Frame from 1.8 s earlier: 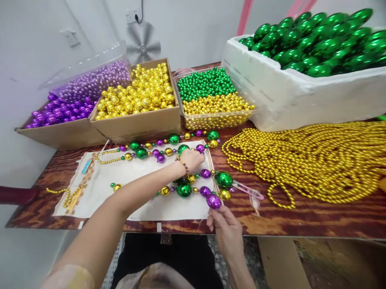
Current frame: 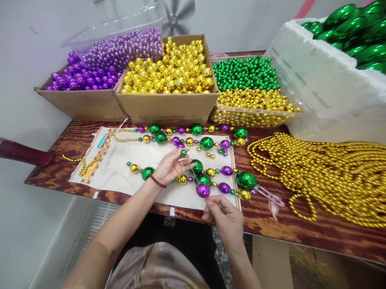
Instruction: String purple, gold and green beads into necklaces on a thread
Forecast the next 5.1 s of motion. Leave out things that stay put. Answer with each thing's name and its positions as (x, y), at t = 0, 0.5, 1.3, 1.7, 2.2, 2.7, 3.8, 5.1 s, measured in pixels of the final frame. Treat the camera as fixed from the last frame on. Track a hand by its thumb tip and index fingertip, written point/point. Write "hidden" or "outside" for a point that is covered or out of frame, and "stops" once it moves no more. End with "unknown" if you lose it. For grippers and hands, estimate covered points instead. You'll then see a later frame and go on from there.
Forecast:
large purple bead: (203, 190) (215, 190) (237, 198) (229, 196) (218, 194) (210, 195) (204, 195) (202, 188)
small green bead: (184, 153) (202, 169) hidden hidden hidden hidden hidden hidden
large gold bead: hidden hidden hidden hidden (178, 132) (191, 161) (186, 152) (190, 159)
long threaded needle: (195, 174) hidden hidden hidden hidden (203, 177) (195, 177) hidden
left hand: (184, 149)/(187, 150) (200, 160)/(202, 166) (163, 82)/(165, 82) (152, 83)/(149, 79) (175, 129)/(180, 122) (192, 156)/(193, 154) (181, 149)/(184, 149) (187, 157)/(189, 152)
right hand: (206, 198)/(206, 204) (216, 196)/(215, 199) (237, 206)/(234, 205) unknown

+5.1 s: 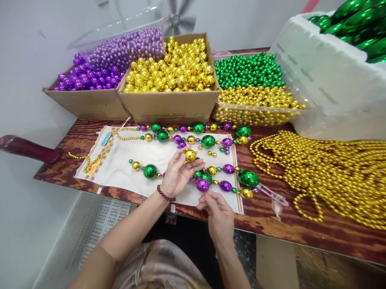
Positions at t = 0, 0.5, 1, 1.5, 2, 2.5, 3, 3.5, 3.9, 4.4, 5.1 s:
large purple bead: (202, 185) (202, 182) (211, 188) (223, 200) (226, 201) (215, 191) (211, 190) (209, 189) (202, 182) (201, 192) (198, 174)
small green bead: hidden hidden hidden (227, 192) (228, 192) (213, 180) (207, 179) (205, 178) (201, 170) (211, 184) (209, 168)
large gold bead: (190, 156) (195, 160) (214, 168) (230, 182) (230, 182) (211, 169) (202, 168) (200, 168) (201, 161) (220, 180) (221, 167)
small light purple bead: hidden hidden hidden hidden hidden (202, 144) (193, 146) (194, 149) (199, 150) (229, 173) (231, 165)
long threaded needle: hidden hidden hidden hidden hidden (207, 157) (199, 158) (197, 158) hidden hidden (251, 158)
left hand: (187, 153)/(189, 149) (194, 157)/(195, 153) (211, 168)/(214, 156) (228, 156)/(229, 158) (231, 151)/(231, 153) (200, 142)/(206, 140) (192, 142)/(199, 143) (194, 147)/(198, 146) (199, 147)/(203, 147) (237, 167)/(233, 176) (245, 161)/(239, 169)
right hand: (206, 194)/(204, 196) (203, 194)/(203, 193) (211, 195)/(210, 196) (229, 207)/(225, 207) (227, 208)/(224, 205) (220, 201)/(218, 202) (214, 199)/(213, 202) (212, 198)/(210, 201) (200, 189)/(200, 193) (231, 169)/(231, 167) (261, 146)/(256, 148)

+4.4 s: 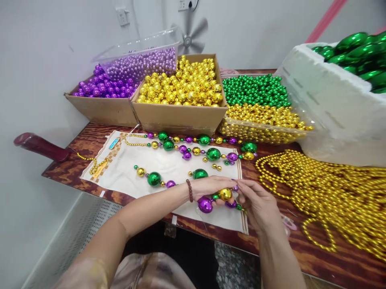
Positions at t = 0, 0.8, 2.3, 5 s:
large purple bead: (205, 205) (202, 186) (182, 172) (182, 172)
small green bead: (215, 197) (215, 181) (175, 169) (175, 169)
large gold bead: (225, 194) (227, 181) (169, 166) (169, 166)
small light purple bead: (235, 189) (238, 181) hidden (165, 163)
left hand: (244, 183)/(239, 192) (252, 177)/(245, 186) (165, 161)/(166, 161) (244, 90)/(250, 90)
right hand: (237, 184)/(237, 182) (268, 164)/(263, 165) unknown

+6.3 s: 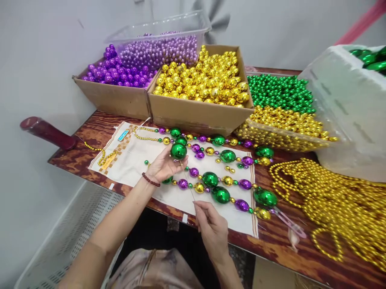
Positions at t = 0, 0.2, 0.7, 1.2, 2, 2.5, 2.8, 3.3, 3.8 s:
extra-large green bead: (179, 152) (179, 152) (186, 162) (196, 171) (217, 201) (208, 192) (198, 190) (198, 189) (200, 186)
small gold bead: hidden hidden hidden hidden hidden (199, 149) (185, 151) (184, 152) (192, 158)
long threaded needle: (194, 197) (194, 198) (193, 182) (194, 185) (201, 176) (205, 170) (192, 175) (191, 173) (194, 172)
left hand: (174, 144)/(179, 147) (174, 146)/(179, 148) (184, 161)/(187, 150) (195, 172)/(198, 159) (220, 162)/(221, 165) (201, 149)/(202, 148) (183, 150)/(187, 147) (183, 151)/(188, 147) (192, 156)/(195, 152)
right hand: (196, 206)/(193, 207) (196, 205)/(193, 205) (196, 195)/(192, 195) (198, 191)/(194, 190) (218, 211)/(211, 216) (211, 205)/(208, 210) (204, 202)/(203, 210) (204, 201)/(203, 208) (203, 196)/(201, 202)

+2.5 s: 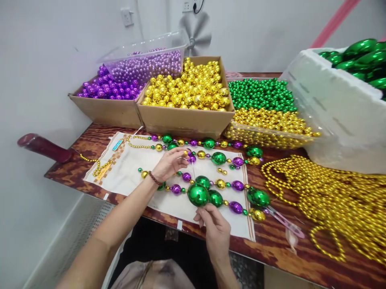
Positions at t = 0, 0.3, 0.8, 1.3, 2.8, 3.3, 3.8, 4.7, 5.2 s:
extra-large green bead: (198, 195) (188, 193) (188, 192) (189, 189) hidden hidden (189, 183) (187, 187) (186, 187)
small gold bead: (186, 153) (172, 156) (171, 157) (178, 162) hidden hidden (186, 171) (180, 172) (180, 173)
large purple bead: hidden hidden hidden hidden hidden hidden (146, 111) (170, 149) (171, 148)
long threaded needle: (194, 173) (181, 178) (180, 177) (183, 176) hidden hidden (184, 163) hidden hidden
left hand: (187, 153)/(189, 152) (170, 155)/(174, 152) (170, 155)/(175, 152) (178, 160)/(181, 156) (135, 96)/(137, 92) (137, 96)/(136, 90) (142, 106)/(148, 105) (167, 144)/(171, 148) (168, 143)/(170, 148)
right hand: (200, 207)/(199, 214) (193, 205)/(193, 213) (193, 204)/(193, 212) (192, 199)/(192, 205) unknown

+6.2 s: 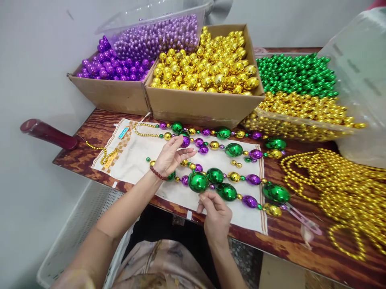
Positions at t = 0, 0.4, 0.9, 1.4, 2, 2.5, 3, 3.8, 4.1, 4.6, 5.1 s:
extra-large green bead: (198, 181) (197, 180) (198, 180) (199, 172) (201, 168) (204, 155) (193, 152) (181, 148) (172, 148) (166, 152) (180, 156)
small gold bead: (193, 166) (194, 167) (193, 168) (195, 158) (212, 160) (219, 154) hidden hidden hidden hidden hidden
large purple bead: (185, 141) (191, 149) (190, 152) (194, 148) (223, 155) (235, 152) (223, 131) (182, 128) (160, 139) (157, 144) (176, 149)
long threaded needle: hidden hidden hidden hidden hidden (241, 147) (243, 135) (297, 136) (344, 136) (257, 193) (252, 198)
left hand: (186, 136)/(181, 140) (193, 146)/(191, 144) (190, 151)/(191, 145) (191, 146)/(193, 142) (224, 149)/(224, 157) (243, 149)/(236, 152) (223, 138)/(223, 133) (184, 131)/(182, 122) (164, 140)/(162, 136) (163, 143)/(161, 142) (240, 161)/(237, 162)
right hand: (202, 193)/(201, 199) (200, 191)/(199, 195) (200, 189)/(199, 193) (196, 184)/(196, 188) (226, 147)/(225, 148) (260, 129)/(251, 139) (275, 121)/(269, 130) outside/(375, 145) (286, 161)/(281, 161) (248, 196)/(240, 193) (237, 210)/(228, 207)

